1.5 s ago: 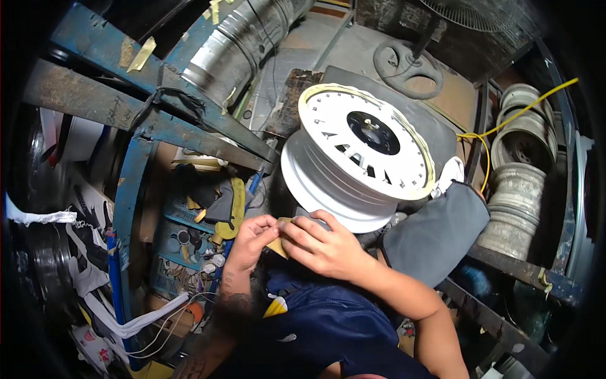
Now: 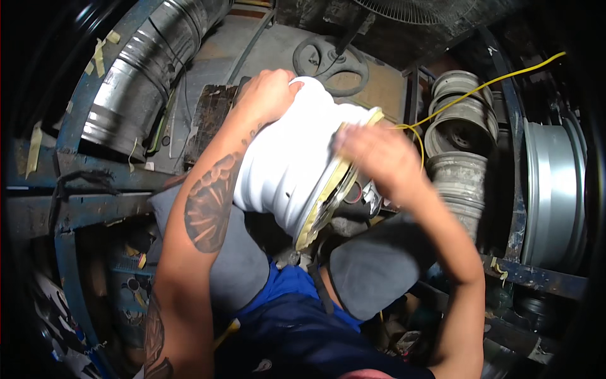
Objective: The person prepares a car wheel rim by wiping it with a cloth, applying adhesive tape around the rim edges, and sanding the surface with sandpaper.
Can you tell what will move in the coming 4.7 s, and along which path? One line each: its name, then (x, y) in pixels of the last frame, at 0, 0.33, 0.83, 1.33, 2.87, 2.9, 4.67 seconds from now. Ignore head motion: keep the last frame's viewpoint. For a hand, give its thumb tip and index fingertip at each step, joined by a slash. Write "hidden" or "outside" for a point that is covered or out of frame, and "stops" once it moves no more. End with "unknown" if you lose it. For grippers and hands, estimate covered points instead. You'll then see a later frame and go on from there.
white wheel rim: (303, 161) (309, 158) (308, 157) (307, 158) (299, 163) (297, 165) (311, 146)
gray and yellow sandpaper piece: (341, 137) (315, 197) (308, 203) (309, 192) (397, 107) (393, 108) (365, 135)
left hand: (299, 86)/(288, 85) (304, 84)/(291, 83) (300, 81)/(291, 79) (305, 81)/(293, 78) (293, 81)/(280, 78) (290, 81)/(278, 82) (313, 77)/(297, 73)
right hand: (358, 171)/(338, 148) (345, 195)/(330, 176) (332, 203)/(324, 189) (331, 199)/(323, 187) (396, 106)/(393, 102) (396, 107)/(393, 102) (359, 146)/(347, 136)

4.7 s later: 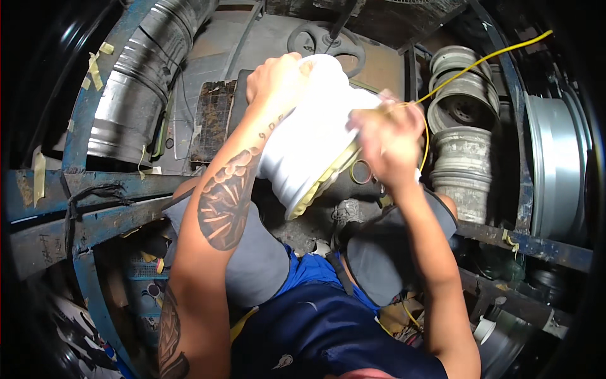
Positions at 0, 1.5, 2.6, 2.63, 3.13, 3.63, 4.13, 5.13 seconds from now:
white wheel rim: (317, 133) (292, 133) (317, 129) (316, 128) (320, 125) (323, 124) (319, 119) (303, 134)
gray and yellow sandpaper piece: (371, 118) (339, 145) (336, 130) (336, 130) (322, 125) (300, 174) (298, 156) (360, 168)
left hand: (313, 65)/(296, 63) (264, 61)/(256, 73) (294, 63)/(280, 71) (295, 63)/(280, 71) (299, 62)/(285, 71) (299, 61)/(285, 72) (285, 65)/(271, 74) (260, 74)/(253, 74)
right hand: (366, 130)/(354, 121) (345, 127)/(325, 133) (342, 155)/(322, 139) (343, 149)/(323, 133) (342, 142)/(333, 129) (335, 179)/(323, 175) (327, 165)/(319, 152) (360, 139)/(349, 148)

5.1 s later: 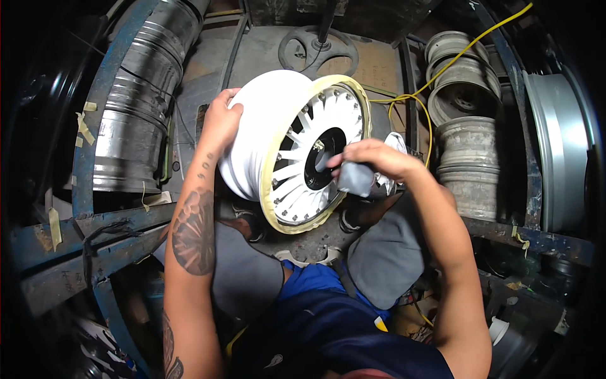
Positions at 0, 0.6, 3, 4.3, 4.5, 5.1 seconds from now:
white wheel rim: (295, 150) (315, 122) (305, 125) (277, 143) (286, 139) (298, 130)
gray and yellow sandpaper piece: (355, 178) (350, 156) (296, 154) (322, 165) (324, 153) (353, 157)
left hand: (247, 96)/(242, 95) (265, 86)/(256, 96) (282, 79)/(266, 65) (230, 89)/(223, 99) (248, 69)/(234, 86) (255, 69)/(251, 65)
right hand: (352, 149)/(342, 158) (352, 134)/(345, 138) (320, 129)/(302, 117) (314, 142)/(302, 148) (324, 134)/(311, 142) (345, 139)/(353, 147)

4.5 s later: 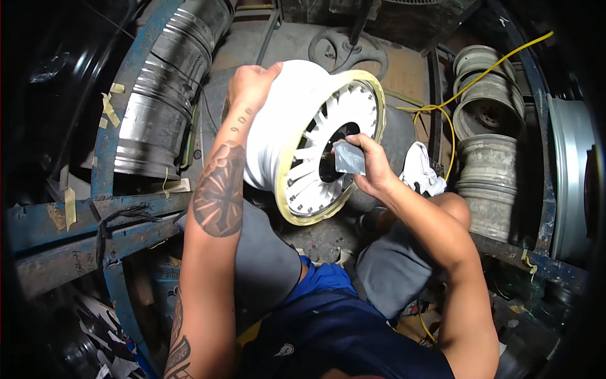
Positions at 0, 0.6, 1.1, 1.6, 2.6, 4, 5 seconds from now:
white wheel rim: (312, 140) (325, 132) (321, 133) (332, 127) (339, 132) (348, 137) (346, 135)
gray and yellow sandpaper piece: (349, 158) (377, 164) (340, 93) (357, 103) (396, 160) (356, 167) (354, 188)
left hand: (279, 66)/(263, 83) (287, 68)/(282, 63) (293, 67)/(290, 65) (306, 62)/(301, 58) (314, 59)/(310, 58) (332, 65)/(323, 67) (335, 73)/(325, 73)
right hand: (350, 140)/(337, 146) (371, 147)/(378, 155) (342, 120)/(327, 103) (357, 141)/(339, 133) (395, 166)/(405, 153) (368, 175)/(346, 146) (360, 182)/(348, 168)

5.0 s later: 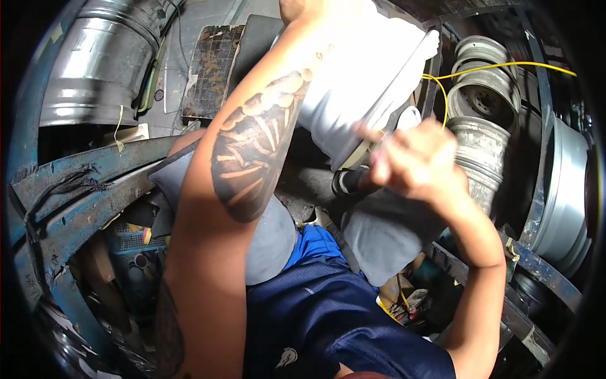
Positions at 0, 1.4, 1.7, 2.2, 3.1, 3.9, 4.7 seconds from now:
white wheel rim: (365, 83) (349, 83) (351, 69) (322, 87) (326, 76) (329, 83) (326, 78)
gray and yellow sandpaper piece: (377, 147) hidden (386, 200) (334, 112) (177, 257) (148, 311) (134, 339)
left hand: (374, 12)/(355, 10) (293, 49)/(286, 38) (294, 42)/(286, 34) (266, 52)/(258, 41) (190, 189)/(197, 183) (155, 249)/(152, 248) (210, 231)/(211, 229)
right hand: (384, 141)/(374, 122) (367, 197)/(345, 170) (378, 198)/(380, 177) (326, 125)/(316, 113) (287, 88)/(263, 75) (293, 112)/(271, 98) (289, 118)/(272, 100)

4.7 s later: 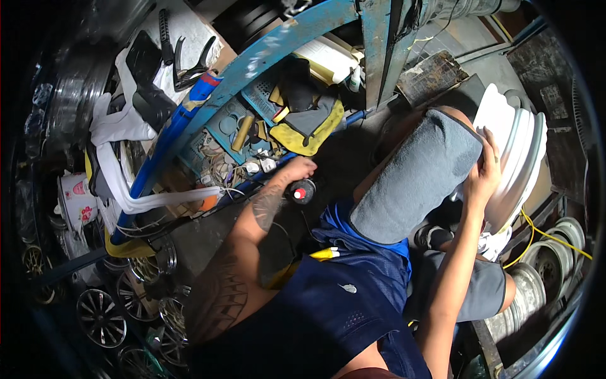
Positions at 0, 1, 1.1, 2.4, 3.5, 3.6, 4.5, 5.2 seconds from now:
white wheel rim: (509, 152) (512, 158) (512, 159) (505, 170) (518, 196) (518, 195) (516, 194) (518, 186)
gray sandpaper piece: hidden (291, 126) (302, 128) (539, 236) (537, 209) (536, 220) (543, 209) (541, 205)
left hand: (315, 169)/(314, 169) (283, 119)/(279, 120) (293, 121)/(288, 121) (534, 132)/(524, 107) (543, 151)/(537, 142) (546, 146)/(539, 138) (549, 146)/(542, 136) (553, 152)/(542, 136)
right hand: (474, 152)/(477, 134) (482, 157)/(486, 136) (483, 157)/(487, 136) (533, 234)/(540, 228) (537, 221)/(540, 208) (537, 217)/(541, 209) (526, 216)/(531, 201) (521, 219)/(529, 201)

